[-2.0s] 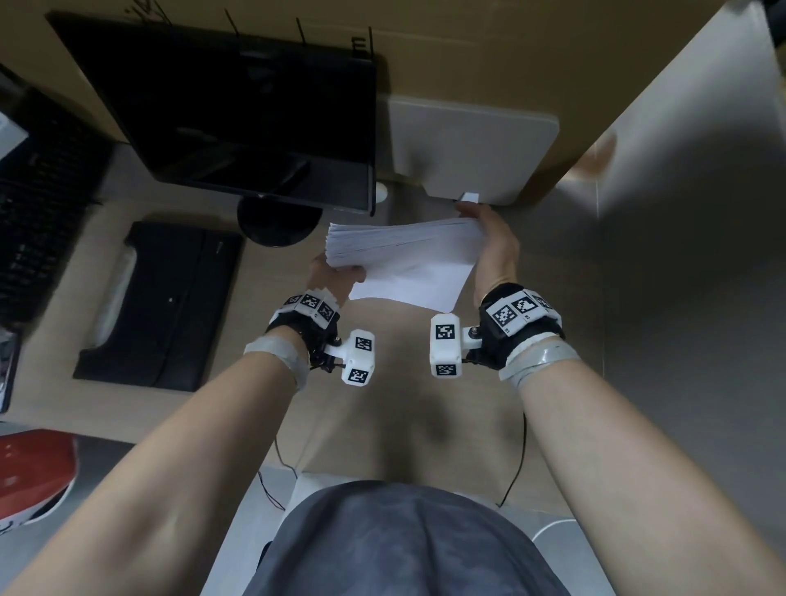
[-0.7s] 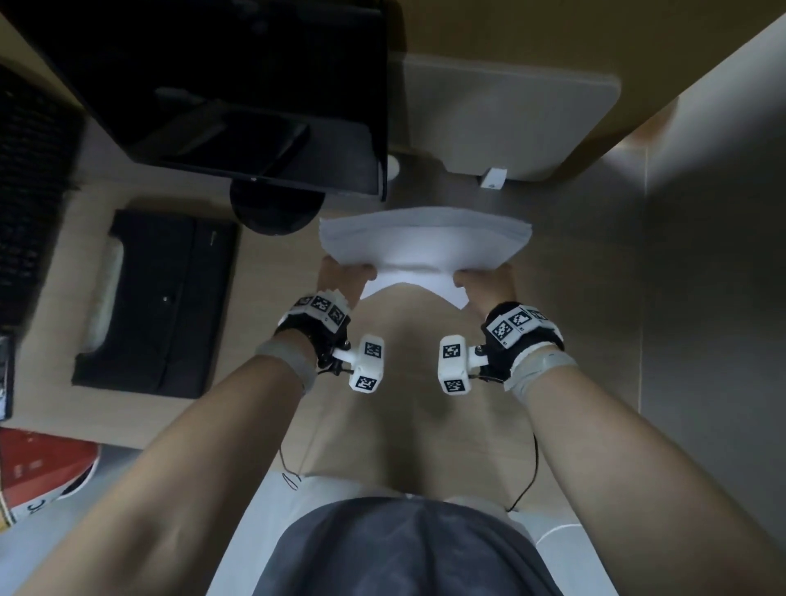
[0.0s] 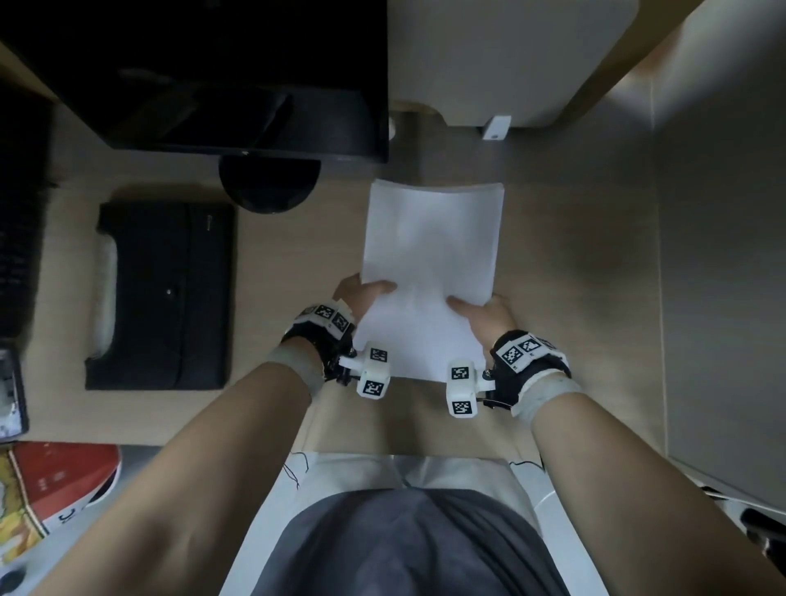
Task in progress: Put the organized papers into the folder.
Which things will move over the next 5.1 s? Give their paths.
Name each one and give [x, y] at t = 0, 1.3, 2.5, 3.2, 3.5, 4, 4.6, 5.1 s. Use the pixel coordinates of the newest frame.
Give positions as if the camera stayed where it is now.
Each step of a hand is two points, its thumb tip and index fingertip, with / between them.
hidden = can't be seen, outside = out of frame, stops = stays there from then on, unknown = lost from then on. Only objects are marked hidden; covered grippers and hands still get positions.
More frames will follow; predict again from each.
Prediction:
stack of white paper: [430, 276] [421, 319] [426, 309] stops
black expanding folder: [162, 295] [162, 295] [205, 299] [274, 300] [269, 302] [276, 301] [267, 293] [269, 298]
left hand: [402, 285]/[381, 284] [354, 337]/[350, 341] [158, 357]/[136, 347] [296, 328]/[276, 318] [296, 335]/[294, 320] [249, 340]/[253, 325] [223, 337]/[237, 320] [277, 320]/[243, 276]
right hand: [445, 298]/[452, 296] [443, 326]/[468, 300] [252, 330]/[279, 338] [330, 336]/[335, 328] [352, 330]/[348, 322] [296, 332]/[313, 322] [235, 340]/[240, 340] [339, 318]/[348, 303]

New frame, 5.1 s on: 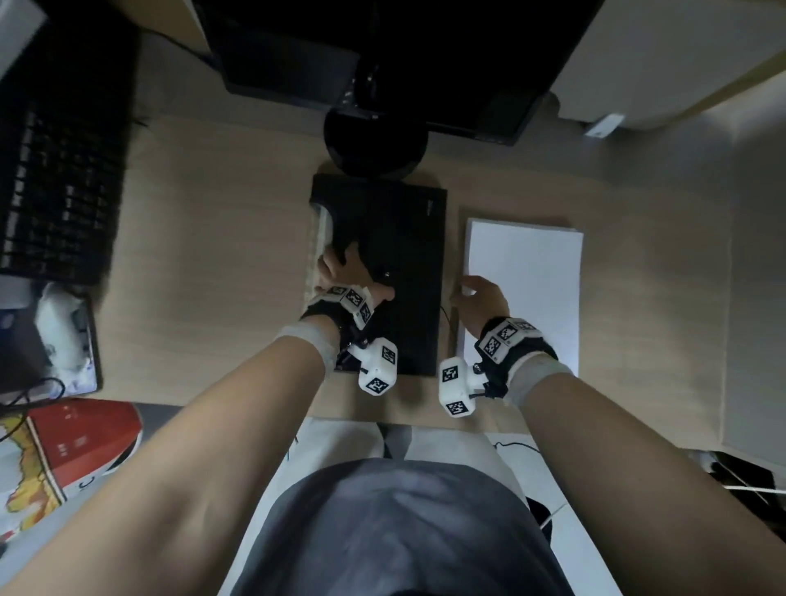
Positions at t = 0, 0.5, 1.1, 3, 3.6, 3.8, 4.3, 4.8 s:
stack of white paper: [524, 295] [517, 303] [494, 292] [606, 245] [632, 227] [639, 225] [624, 230] [600, 226]
left hand: [391, 291]/[353, 244] [432, 308]/[377, 257] [430, 307]/[374, 262] unknown
right hand: [456, 295]/[459, 281] [531, 316]/[584, 334] [537, 306]/[558, 314] [651, 289]/[662, 291] [662, 281]/[677, 270] [667, 276]/[684, 266] [668, 255]/[689, 258] [635, 265]/[650, 262]

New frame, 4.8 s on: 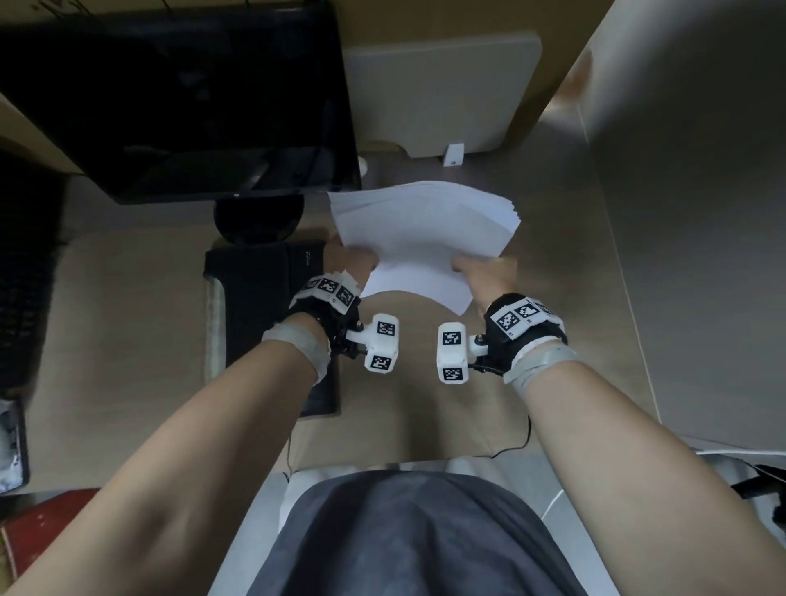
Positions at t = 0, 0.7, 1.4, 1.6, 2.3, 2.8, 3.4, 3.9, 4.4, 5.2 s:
stack of white paper: [421, 240] [414, 233] [362, 324] [361, 321] [353, 311] [285, 299] [321, 310] [330, 297] [308, 285] [382, 259]
black expanding folder: [264, 313] [264, 313] [264, 313] [264, 313] [258, 321] [199, 325] [212, 324] [231, 323] stops
left hand: [369, 257]/[358, 252] [357, 237]/[363, 246] [294, 348]/[248, 324] [300, 353]/[249, 320] [258, 340]/[249, 312] [201, 348]/[203, 330] [246, 340]/[240, 337] [224, 361]/[221, 365] [182, 318]/[187, 323] [276, 324]/[280, 334]
right hand: [454, 267]/[459, 261] [428, 249]/[441, 261] [382, 328]/[391, 330] [379, 327]/[389, 326] [370, 318]/[379, 317] [303, 306]/[318, 303] [333, 317]/[355, 313] [339, 304]/[358, 300] [314, 292]/[335, 290] [394, 273]/[411, 274]

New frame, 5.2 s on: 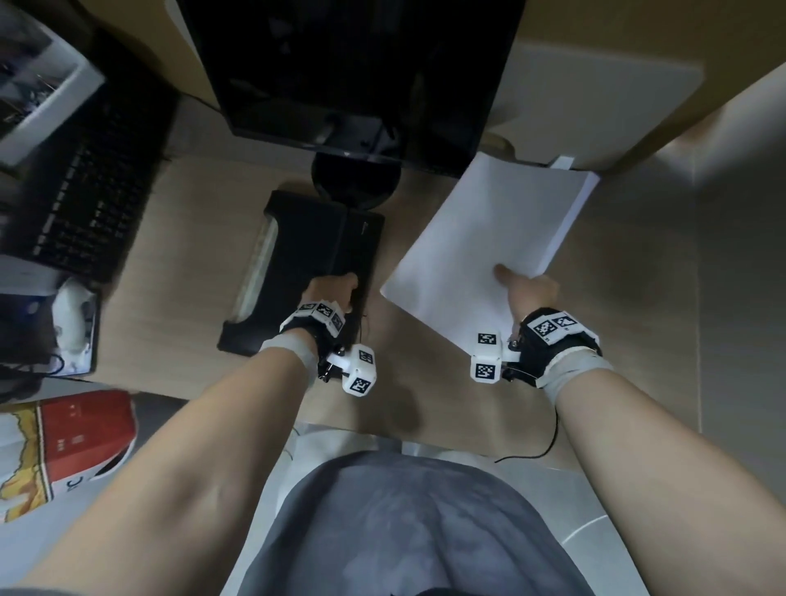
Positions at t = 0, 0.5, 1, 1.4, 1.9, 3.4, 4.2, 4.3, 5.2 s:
stack of white paper: [488, 249] [449, 267] [433, 286] [440, 290] [394, 294] [237, 281] [224, 291] stops
black expanding folder: [307, 273] [309, 274] [310, 276] [318, 280] [307, 278] [325, 262] [322, 263] [321, 263] [315, 272]
left hand: [360, 286]/[357, 297] [320, 310]/[283, 283] [331, 301]/[300, 248] [312, 300]/[311, 261] [247, 285]/[247, 250] [217, 290]/[206, 322] [188, 307]/[183, 310] [192, 308]/[183, 306] [183, 313]/[180, 308]
right hand: [497, 266]/[511, 271] [459, 282]/[474, 290] [441, 301]/[459, 307] [449, 306]/[461, 313] [405, 304]/[418, 305] [255, 285]/[286, 292] [275, 286]/[338, 259] [276, 282]/[337, 260] [284, 273]/[326, 263]

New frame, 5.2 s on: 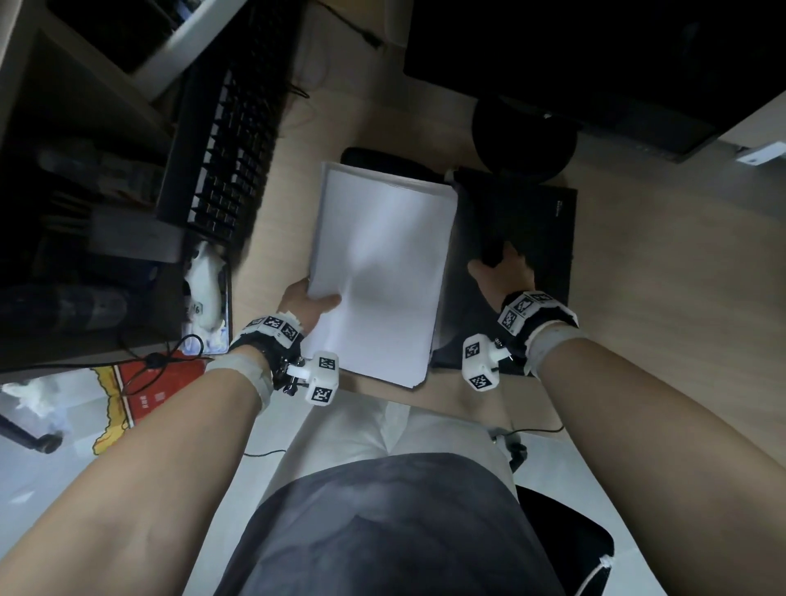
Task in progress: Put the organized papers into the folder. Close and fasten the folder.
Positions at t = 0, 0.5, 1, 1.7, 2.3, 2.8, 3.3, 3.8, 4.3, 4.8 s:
stack of white paper: [378, 276] [395, 264] [406, 265] [414, 272] [442, 265] [469, 228] [463, 248] stops
black expanding folder: [504, 264] [507, 266] [513, 276] [497, 280] [498, 277] [514, 277] [511, 287] [515, 289] [545, 293] [528, 282]
left hand: [340, 297]/[324, 286] [359, 278]/[346, 262] [376, 273]/[345, 267] [403, 261]/[363, 260] [461, 254]/[413, 245] [494, 259]/[449, 224] [422, 260]/[369, 226] [401, 255]/[357, 228] [537, 276]/[518, 287] [494, 308]/[483, 293]
right hand: [468, 263]/[498, 249] [466, 277]/[505, 244] [471, 301]/[501, 247] [489, 291]/[526, 260] [539, 264]/[548, 277] [557, 277]/[556, 285] [547, 285]/[563, 276] [513, 329]/[521, 319] [570, 346]/[576, 350] [563, 324]/[566, 332]

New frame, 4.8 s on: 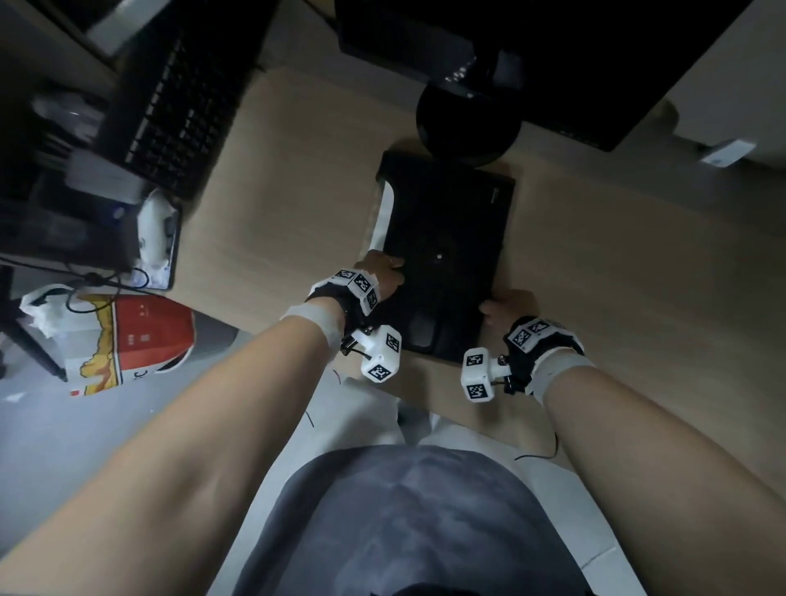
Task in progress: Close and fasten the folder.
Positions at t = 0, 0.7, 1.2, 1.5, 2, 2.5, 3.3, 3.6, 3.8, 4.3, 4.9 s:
black expanding folder: [436, 256] [418, 244] [422, 248] [420, 249] [428, 252] [432, 254] stops
left hand: [398, 276]/[398, 263] [415, 208]/[417, 249] [400, 224]/[407, 229] [395, 215]/[398, 219] [412, 252]/[402, 247] [410, 269]/[397, 276] [463, 275]/[456, 274] [472, 274]/[477, 255] [486, 262]/[482, 258] [421, 246]/[430, 244] [408, 267]/[416, 264]
right hand: [478, 306]/[482, 315] [423, 240]/[408, 246] [446, 269]/[443, 265] [436, 253]/[433, 255] [468, 293]/[459, 291] [493, 306]/[484, 301] [445, 312]/[445, 315] [500, 278]/[488, 291] [510, 260]/[498, 274] [478, 274]/[471, 284] [489, 277]/[481, 284]

